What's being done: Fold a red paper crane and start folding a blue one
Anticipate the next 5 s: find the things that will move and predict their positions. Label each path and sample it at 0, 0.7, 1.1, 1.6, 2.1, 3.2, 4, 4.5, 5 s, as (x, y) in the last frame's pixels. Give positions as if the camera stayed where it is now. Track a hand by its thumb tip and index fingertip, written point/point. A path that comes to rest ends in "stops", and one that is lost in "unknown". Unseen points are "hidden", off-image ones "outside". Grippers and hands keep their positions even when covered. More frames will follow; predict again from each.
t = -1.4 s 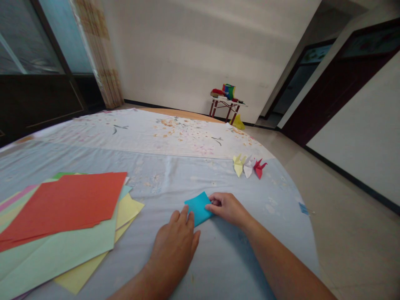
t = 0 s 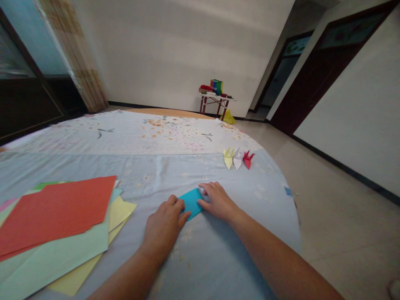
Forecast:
left hand: (188, 212)/(185, 212) (188, 214)/(184, 212) (188, 215)/(184, 212) (188, 217)/(182, 196) (192, 215)/(184, 190) (197, 226)/(196, 216) (202, 229)/(204, 209) (205, 231)/(205, 213) (205, 228)/(204, 214)
right hand: (199, 202)/(198, 186) (202, 206)/(208, 182) (198, 209)/(202, 183) (200, 204)/(200, 184) (204, 200)/(201, 198) (214, 211)/(210, 213) (205, 203)/(205, 201) stops

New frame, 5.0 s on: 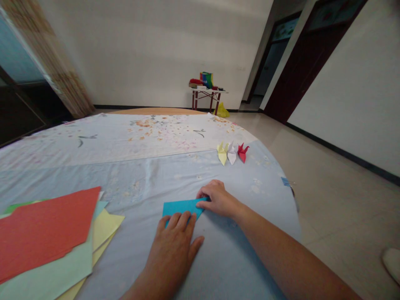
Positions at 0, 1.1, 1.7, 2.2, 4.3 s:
left hand: (200, 234)/(199, 218) (199, 241)/(201, 218) (196, 248)/(198, 226) (200, 244)/(196, 227) (200, 232)/(199, 230)
right hand: (197, 206)/(198, 201) (207, 198)/(211, 177) (198, 211)/(202, 184) (197, 212)/(202, 185) (262, 260)/(251, 270)

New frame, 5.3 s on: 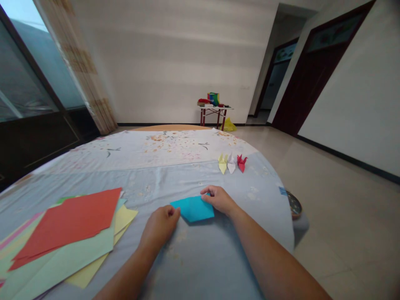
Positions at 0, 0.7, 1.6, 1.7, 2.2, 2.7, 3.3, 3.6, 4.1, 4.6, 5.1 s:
left hand: (181, 209)/(177, 220) (187, 217)/(189, 211) (187, 216)/(190, 210) (187, 216)/(189, 210) (187, 217)/(190, 210) (187, 218)/(191, 211) (188, 220)/(195, 215) (192, 217)/(195, 215) stops
right hand: (202, 197)/(201, 195) (214, 207)/(197, 200) (207, 216)/(205, 212) (204, 212)/(204, 209) (203, 214)/(202, 212) (191, 205)/(193, 204) (190, 207)/(193, 204) (190, 207)/(192, 202) (191, 207)/(193, 201) (191, 206)/(193, 201) (191, 210)/(195, 191)

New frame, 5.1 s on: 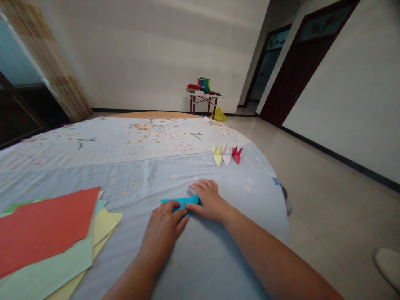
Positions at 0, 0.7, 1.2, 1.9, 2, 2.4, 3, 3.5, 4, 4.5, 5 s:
blue origami paper: (184, 205) (184, 203) (185, 205) (184, 205) (185, 205) (184, 205) (185, 205) (183, 204) (188, 187) (181, 187) (180, 189)
left hand: (187, 218)/(189, 212) (187, 217)/(189, 211) (186, 218)/(189, 211) (187, 223)/(191, 211) (191, 227)/(194, 215) (190, 229)/(189, 226) (190, 227)/(189, 232) (190, 228)/(189, 224) (185, 211)/(176, 194) (179, 196)/(173, 190) (177, 194)/(170, 186)

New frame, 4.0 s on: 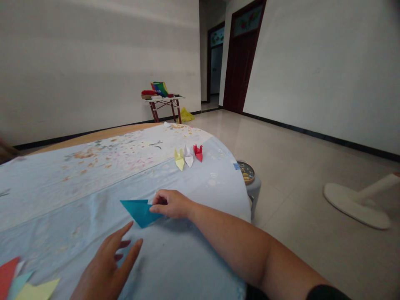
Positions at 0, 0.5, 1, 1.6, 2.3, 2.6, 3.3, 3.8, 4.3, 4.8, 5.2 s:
blue origami paper: (144, 212) (135, 215) (134, 217) (131, 219) (134, 230) (139, 227) (146, 234) (139, 240) (136, 237) (136, 241) (135, 242)
left hand: (141, 242)/(133, 224) (131, 227)/(129, 221) (128, 226)/(123, 219) (134, 227)/(126, 217) (132, 227)/(134, 217) (142, 230)/(138, 214) (127, 224)/(141, 215) (134, 229)/(129, 215) (131, 228)/(127, 214) (127, 227)/(132, 223) (127, 227)/(133, 222)
right hand: (150, 212)/(153, 208) (145, 216)/(148, 210) (147, 219)/(142, 219) (146, 226)/(145, 229) (141, 225)/(148, 225) (147, 226)/(140, 200) (150, 218)/(141, 216) (147, 226)/(138, 214) (144, 224)/(146, 220) (144, 228)/(143, 218) (144, 225)/(145, 220)

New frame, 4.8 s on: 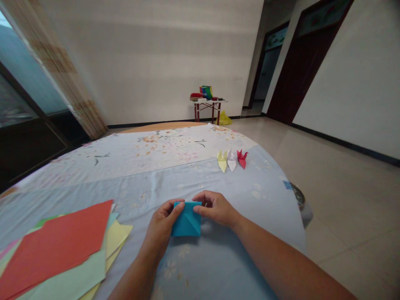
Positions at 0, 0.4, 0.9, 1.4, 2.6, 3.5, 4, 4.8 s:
blue origami paper: (187, 219) (187, 220) (187, 223) (193, 211) (195, 220) (196, 220) (194, 221) (192, 219)
left hand: (183, 204)/(184, 203) (184, 204)/(185, 203) (188, 206)/(188, 207) (186, 205)/(185, 203) (184, 220)/(197, 208) (182, 221)/(197, 207) (183, 222)/(196, 209) (179, 231)/(185, 223)
right hand: (195, 211)/(192, 202) (195, 209)/(194, 205) (195, 208)/(196, 210) (201, 200)/(203, 202) (199, 207)/(194, 207) (196, 201)/(190, 197) (194, 206)/(186, 202) (195, 206)/(186, 203)

